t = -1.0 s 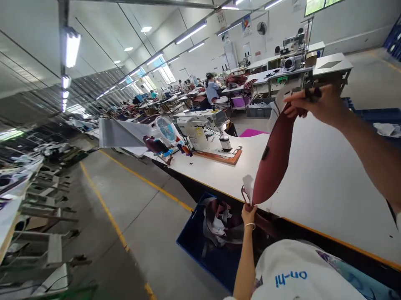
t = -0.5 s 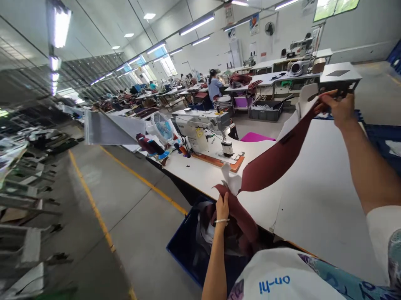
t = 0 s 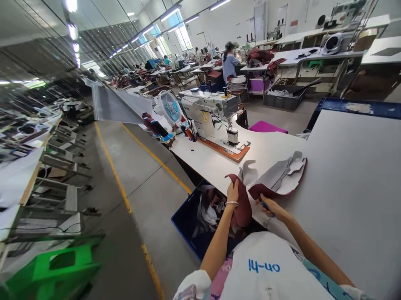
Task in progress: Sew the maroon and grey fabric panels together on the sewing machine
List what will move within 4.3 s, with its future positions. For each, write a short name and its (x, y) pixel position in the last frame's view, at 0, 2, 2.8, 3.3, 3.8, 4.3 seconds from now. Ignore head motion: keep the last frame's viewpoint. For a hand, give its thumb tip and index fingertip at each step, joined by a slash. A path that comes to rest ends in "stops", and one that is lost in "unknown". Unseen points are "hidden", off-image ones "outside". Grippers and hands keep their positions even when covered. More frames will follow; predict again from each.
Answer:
blue-handled thread snips: (264, 205) (189, 205) (210, 214) (225, 219) (218, 235) (217, 234)
maroon and grey fabric panel: (241, 204) (191, 228) (213, 256) (236, 260) (238, 269) (232, 269)
left hand: (237, 181)/(238, 183) (167, 202)/(175, 198) (190, 242)/(196, 232) (220, 254)/(229, 256) (223, 255)/(230, 257) (221, 258)/(225, 256)
right hand: (259, 195)/(257, 207) (189, 212)/(196, 204) unknown

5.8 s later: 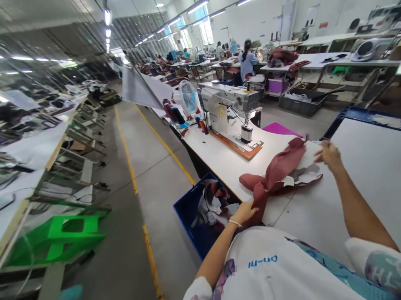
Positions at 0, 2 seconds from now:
maroon and grey fabric panel: (283, 167) (268, 170)
right hand: (313, 147)/(309, 156) (240, 175)/(240, 169)

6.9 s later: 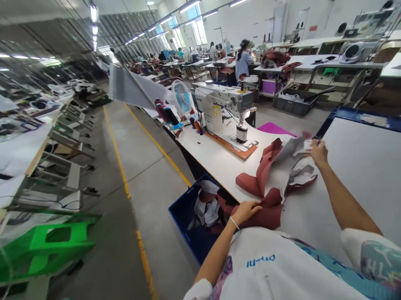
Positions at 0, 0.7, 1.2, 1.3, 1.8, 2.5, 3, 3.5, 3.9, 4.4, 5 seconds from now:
blue-handled thread snips: hidden (279, 201) (279, 202) (282, 202) (273, 196) (259, 198) (259, 198) (257, 197) (262, 181) (250, 176) (242, 178)
maroon and grey fabric panel: (266, 212) (273, 220) (275, 220) (275, 220) (261, 207) (257, 213) (257, 213) (256, 212) (255, 206) (240, 201) (223, 192)
left hand: (263, 207)/(261, 207) (272, 216)/(265, 213) (273, 218)/(264, 215) (274, 219)/(265, 215) (260, 206)/(252, 201) (247, 195)/(247, 201) (247, 195)/(247, 201) (246, 195)/(246, 201) (242, 194)/(243, 201) (251, 215)/(227, 191) (214, 188)/(215, 183)

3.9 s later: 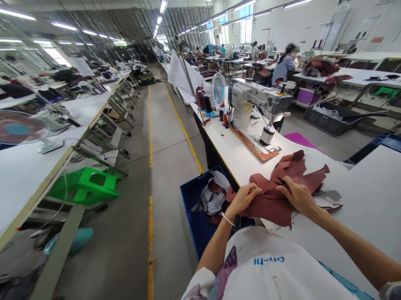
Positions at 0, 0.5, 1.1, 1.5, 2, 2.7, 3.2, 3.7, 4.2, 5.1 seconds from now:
blue-handled thread snips: (283, 183) (277, 173) (266, 174) (261, 175) (255, 173) (255, 175) (268, 187) (372, 130) (300, 195) (283, 199)
maroon and grey fabric panel: (271, 204) (259, 194) (243, 182) (240, 173) (239, 175) (240, 176) (242, 175) (329, 121) (319, 179) (319, 179)
maroon and grey fabric panel: hidden hidden hidden hidden hidden hidden hidden (258, 205) (265, 202) (270, 207)
left hand: (262, 189)/(260, 196) (266, 211)/(250, 181) (237, 176)/(239, 172) (232, 171)/(235, 175) (232, 174)/(233, 174) (234, 176)/(233, 176) (236, 171)/(234, 170) (272, 201)/(270, 199) (275, 193)/(276, 189) (275, 195)/(271, 186)
right hand: (276, 188)/(282, 190) (261, 179)/(268, 179) (249, 215)/(247, 214) (256, 175)/(258, 175) (252, 178)/(257, 180) (252, 181)/(256, 180) (257, 190)/(264, 185) (340, 130)/(355, 131) (296, 190)/(296, 202) (277, 199)/(279, 203)

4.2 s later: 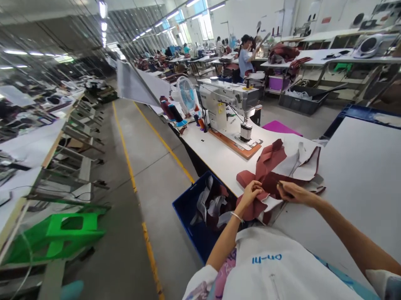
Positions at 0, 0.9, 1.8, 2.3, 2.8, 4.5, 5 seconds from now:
blue-handled thread snips: (284, 190) (269, 198) (262, 182) (257, 183) (274, 169) (244, 199) (308, 134)
maroon and grey fabric panel: (254, 204) (259, 209) (259, 199) (259, 198) (258, 178) (237, 166) (264, 171)
left hand: (262, 192)/(262, 187) (261, 195)/(256, 187) (248, 196)/(247, 189) (248, 199)/(249, 192) (251, 202)/(234, 183) unknown
right hand: (278, 187)/(281, 197) (263, 200)/(267, 202) (262, 188)/(269, 187) (259, 187)/(264, 187) (259, 180)/(272, 179) (237, 214)/(242, 197) (283, 137)/(302, 138)

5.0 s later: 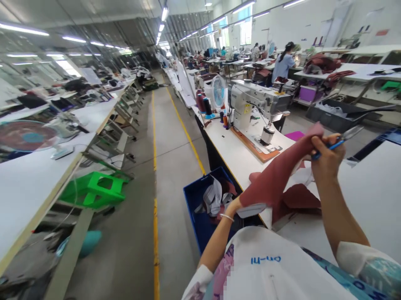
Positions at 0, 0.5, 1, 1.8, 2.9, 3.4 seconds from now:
blue-handled thread snips: (338, 142) (350, 179) (285, 202) (272, 211) outside (364, 285)
maroon and grey fabric panel: (279, 175) (302, 183) (292, 180) stops
maroon and grey fabric panel: hidden (268, 205) (265, 201) (254, 208) outside (381, 249)
left hand: (256, 188)/(256, 187) (274, 203)/(272, 205) (271, 198)/(271, 198) (258, 198)/(258, 197) (340, 282)/(330, 279) (333, 273)/(328, 266)
right hand: (311, 140)/(330, 145) (339, 173)/(345, 180) (280, 192)/(283, 206) (258, 218)/(267, 209) outside (359, 263)/(355, 280)

